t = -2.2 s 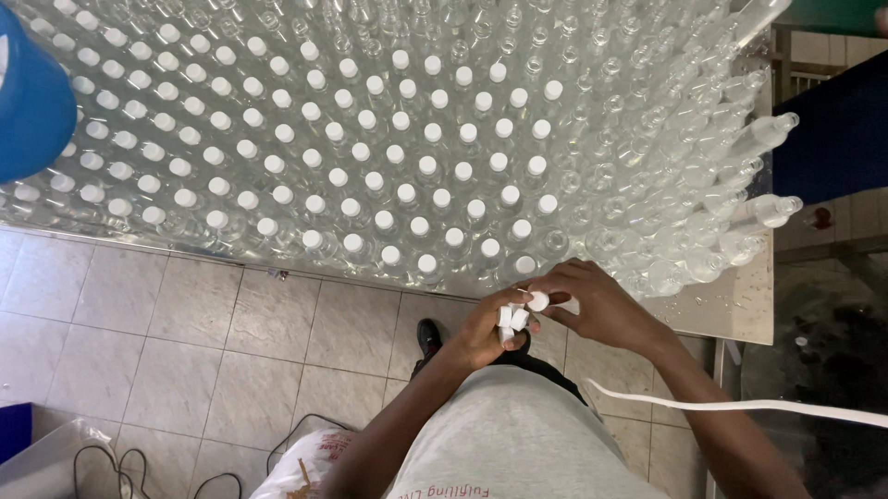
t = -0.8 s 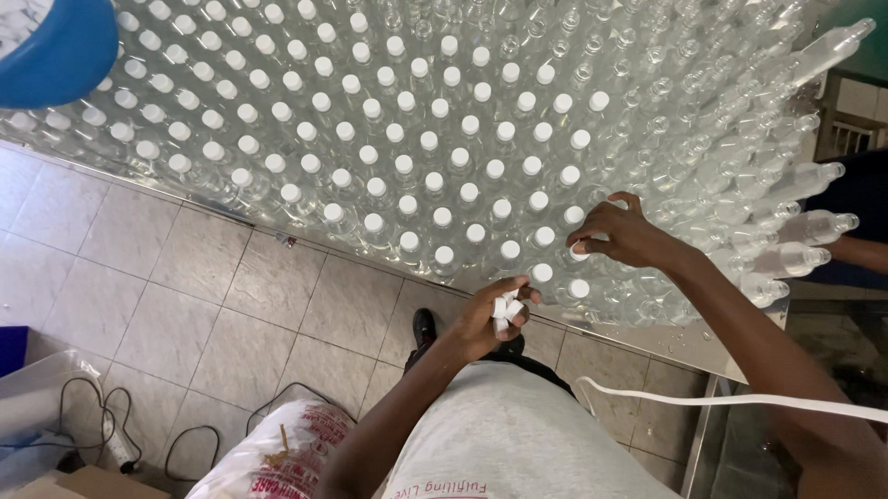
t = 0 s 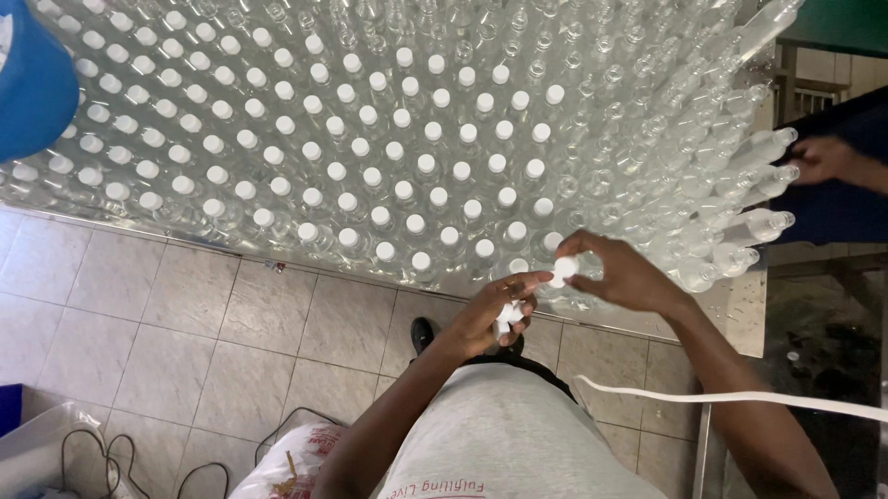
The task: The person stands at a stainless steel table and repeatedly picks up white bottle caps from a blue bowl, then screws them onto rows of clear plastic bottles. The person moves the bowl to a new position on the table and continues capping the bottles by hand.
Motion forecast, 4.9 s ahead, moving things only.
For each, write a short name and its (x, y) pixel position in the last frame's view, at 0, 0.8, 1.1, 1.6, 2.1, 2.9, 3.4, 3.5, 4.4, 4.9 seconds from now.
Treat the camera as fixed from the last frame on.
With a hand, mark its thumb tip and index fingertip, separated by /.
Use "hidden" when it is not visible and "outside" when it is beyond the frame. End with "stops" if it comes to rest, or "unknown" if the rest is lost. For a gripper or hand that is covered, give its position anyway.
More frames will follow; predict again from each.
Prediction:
handful of white caps: (508, 317) (482, 296) (477, 294) (498, 294) (508, 299) (471, 277) (504, 268) (502, 265) (465, 251) (439, 270)
white bottle cap: (565, 268) (578, 214) (579, 218) hidden hidden (580, 218) stops
white bottle cap: hidden hidden hidden hidden (550, 237) (571, 186) stops
white bottle cap: hidden hidden hidden hidden hidden hidden hidden hidden (569, 166) (573, 147)
left hand: (531, 282)/(546, 279) (493, 264)/(506, 261) (489, 262)/(502, 261) (502, 248)/(532, 265) (504, 243)/(541, 267) (472, 255)/(479, 255) (501, 249)/(498, 240) (500, 243)/(496, 240) (467, 240)/(461, 239) (428, 258)/(436, 260)
right hand: (565, 284)/(557, 258) (573, 217)/(574, 207) (572, 219)/(570, 212) (574, 216)/(573, 195) (551, 254)/(552, 228) (566, 183)/(563, 179) (563, 187)/(563, 171) (547, 225)/(543, 208) (569, 179)/(569, 157) (571, 150)/(570, 143)

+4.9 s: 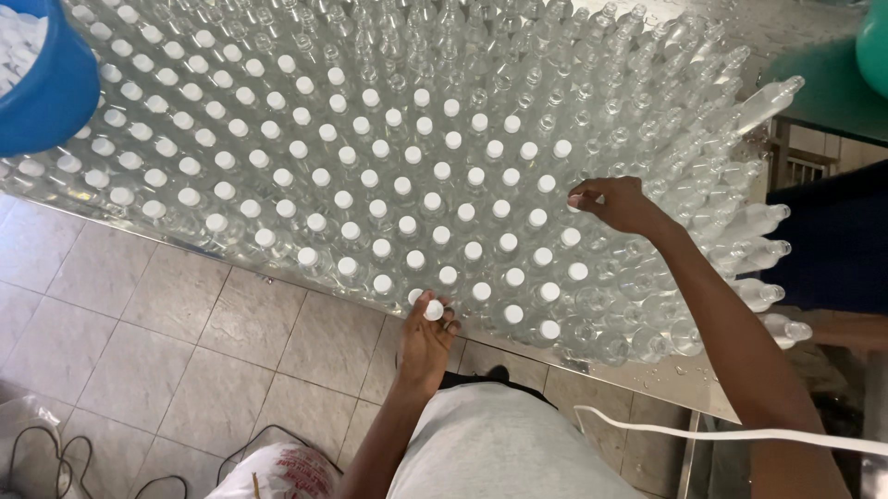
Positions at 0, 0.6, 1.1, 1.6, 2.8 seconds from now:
handful of white caps: (433, 309) (454, 299) (531, 328) (506, 335) hidden
white bottle cap: hidden hidden (546, 339) (585, 169) (595, 175)
left hand: (424, 295)/(431, 298) (464, 290)/(460, 285) (556, 346)/(555, 317) (501, 328)/(522, 309) (575, 316)/(525, 257)
right hand: (573, 203)/(573, 196) (573, 201)/(571, 193) (553, 352)/(532, 338) (578, 178)/(585, 163) (574, 305)/(552, 280)

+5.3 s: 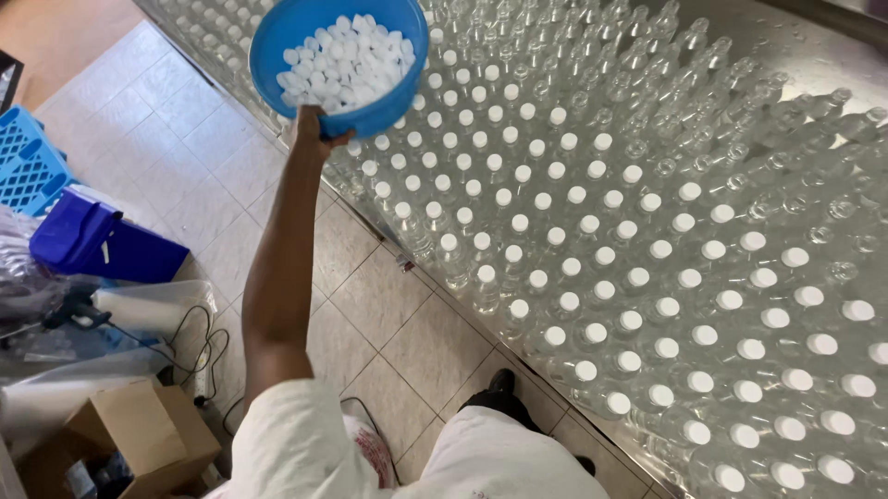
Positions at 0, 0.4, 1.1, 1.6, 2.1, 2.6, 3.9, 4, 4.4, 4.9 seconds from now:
blue bowl of white caps: (340, 58) (472, 118) (685, 255) (692, 252) stops
handful of white caps: hidden hidden hidden hidden hidden (689, 258) (774, 430) (767, 428) (770, 450) (774, 464)
left hand: (322, 110)/(317, 112) (410, 186)/(407, 167) (595, 295)/(570, 257) (672, 361)/(730, 296) (661, 314)/(715, 305) (700, 285)/(706, 270) (811, 412)/(800, 400) (806, 411)/(794, 400) (813, 432)/(799, 424) (817, 448)/(806, 440)

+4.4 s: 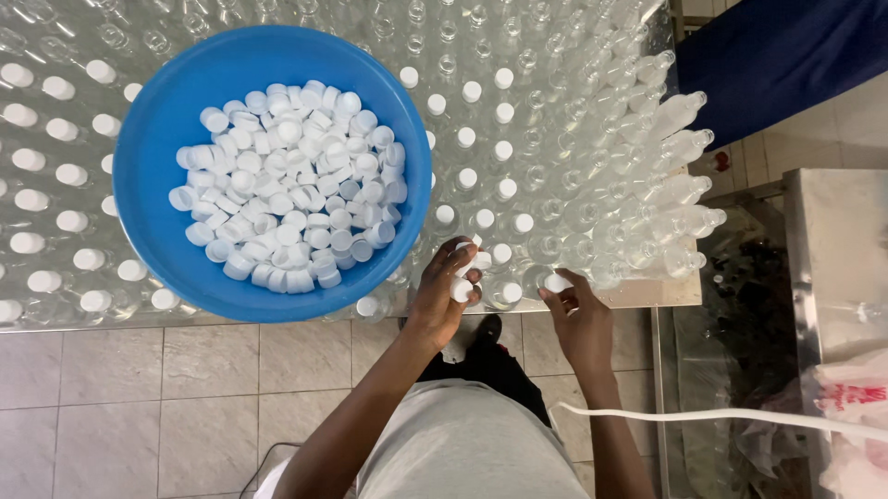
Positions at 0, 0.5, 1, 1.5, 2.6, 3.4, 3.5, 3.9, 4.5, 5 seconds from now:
handful of white caps: (463, 277) (471, 285) (473, 289) (502, 305) (503, 292) (528, 301) (525, 301) (508, 303) (518, 289) (515, 289)
white bottle cap: hidden hidden hidden (525, 284) (554, 244) stops
white bottle cap: hidden hidden hidden hidden hidden (573, 212) (561, 207) (555, 206) hidden hidden
left hand: (473, 245)/(472, 242) (481, 255)/(481, 250) (484, 262)/(486, 254) (515, 274)/(517, 268) (507, 263)/(505, 258) (539, 275)/(538, 268) (535, 273)/(535, 267) (516, 274)/(513, 267) (527, 260)/(528, 249) (524, 262)/(530, 249)
right hand: (544, 292)/(560, 273) (547, 275)/(542, 269) (551, 275)/(542, 272) (521, 287)/(526, 259) (554, 243)/(544, 234) (565, 224)/(568, 193) (555, 214)/(555, 195) (554, 211)/(546, 200) (554, 223)/(540, 203) (554, 225)/(538, 197)

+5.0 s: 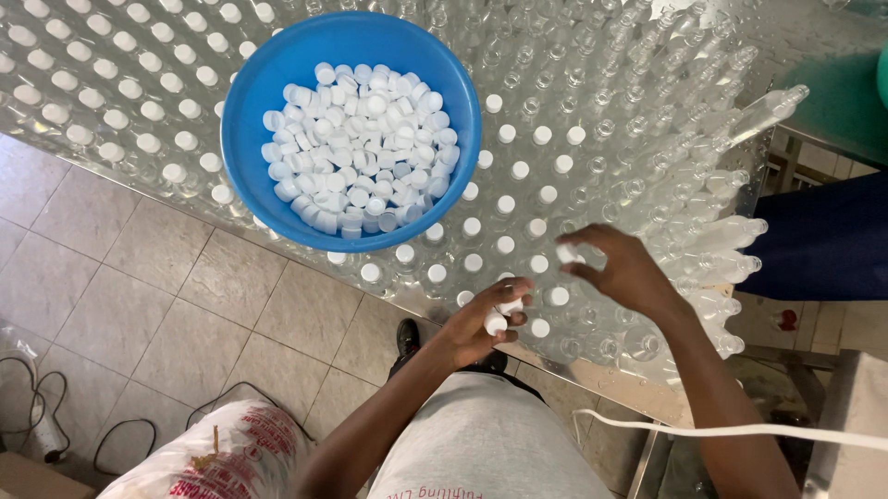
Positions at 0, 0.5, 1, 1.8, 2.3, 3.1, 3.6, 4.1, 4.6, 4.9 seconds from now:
handful of white caps: (502, 313) (470, 302) (484, 305) (492, 308) (474, 309) (498, 308) (470, 319) (438, 330) (453, 324) (476, 318)
white bottle cap: (566, 254) (573, 226) stops
white bottle cap: hidden hidden hidden hidden hidden (507, 275) (608, 162) (596, 161) stops
left hand: (519, 290)/(532, 285) (478, 277)/(491, 268) (495, 273)/(508, 278) (502, 272)/(512, 290) (482, 274)/(486, 287) (500, 256)/(522, 262) (470, 278)/(485, 291) (443, 296)/(445, 303) (466, 307)/(471, 290) (478, 277)/(503, 295)
right hand: (562, 272)/(559, 243) (565, 234)/(566, 219) (566, 229)/(562, 223) (582, 202)/(586, 185) (575, 195)/(571, 189) (511, 284)/(510, 248) (601, 165)/(601, 152) (594, 157)/(586, 155) (589, 158)/(585, 160) (589, 160)/(587, 151)

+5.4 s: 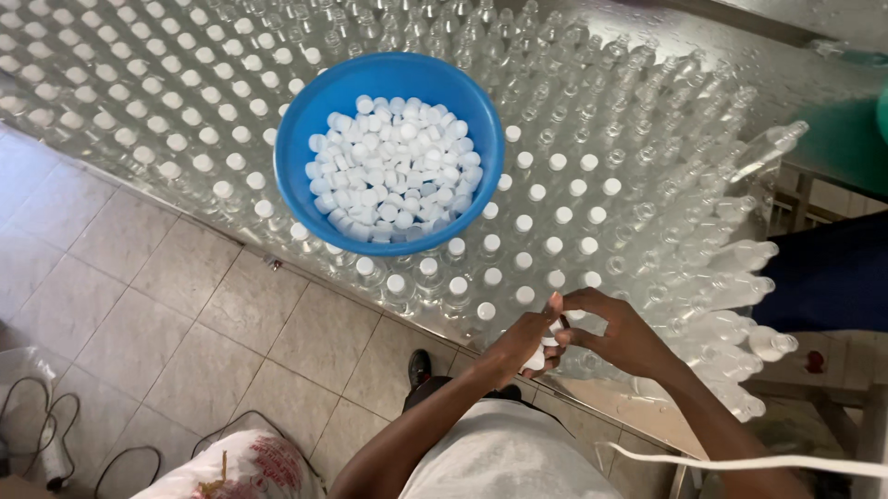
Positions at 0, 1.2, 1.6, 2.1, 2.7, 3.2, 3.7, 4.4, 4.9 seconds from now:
handful of white caps: (538, 353) (455, 343) (465, 337) (507, 325) (529, 332) (457, 325) (479, 320) hidden hidden
white bottle cap: (558, 327) (642, 180) (639, 183) (645, 179) stops
white bottle cap: hidden hidden hidden hidden (601, 236) (624, 153) (620, 155) (632, 155) (632, 155)
white bottle cap: hidden hidden hidden hidden hidden hidden hidden (533, 307) (611, 336)
left hand: (556, 293)/(570, 338) (467, 309)/(466, 320) (477, 303)/(476, 314) (511, 282)/(544, 294) (546, 274)/(575, 298) (453, 301)/(459, 303) (480, 304)/(484, 297) (532, 293)/(535, 298) (599, 326)/(590, 321)
right hand: (558, 336)/(550, 309) (638, 175)/(649, 177) (638, 182)/(633, 178) (628, 184)/(646, 161) (591, 250)/(586, 225) (610, 157)/(618, 155) (611, 150)/(608, 156) (600, 211)/(591, 188) (606, 346)/(607, 325)

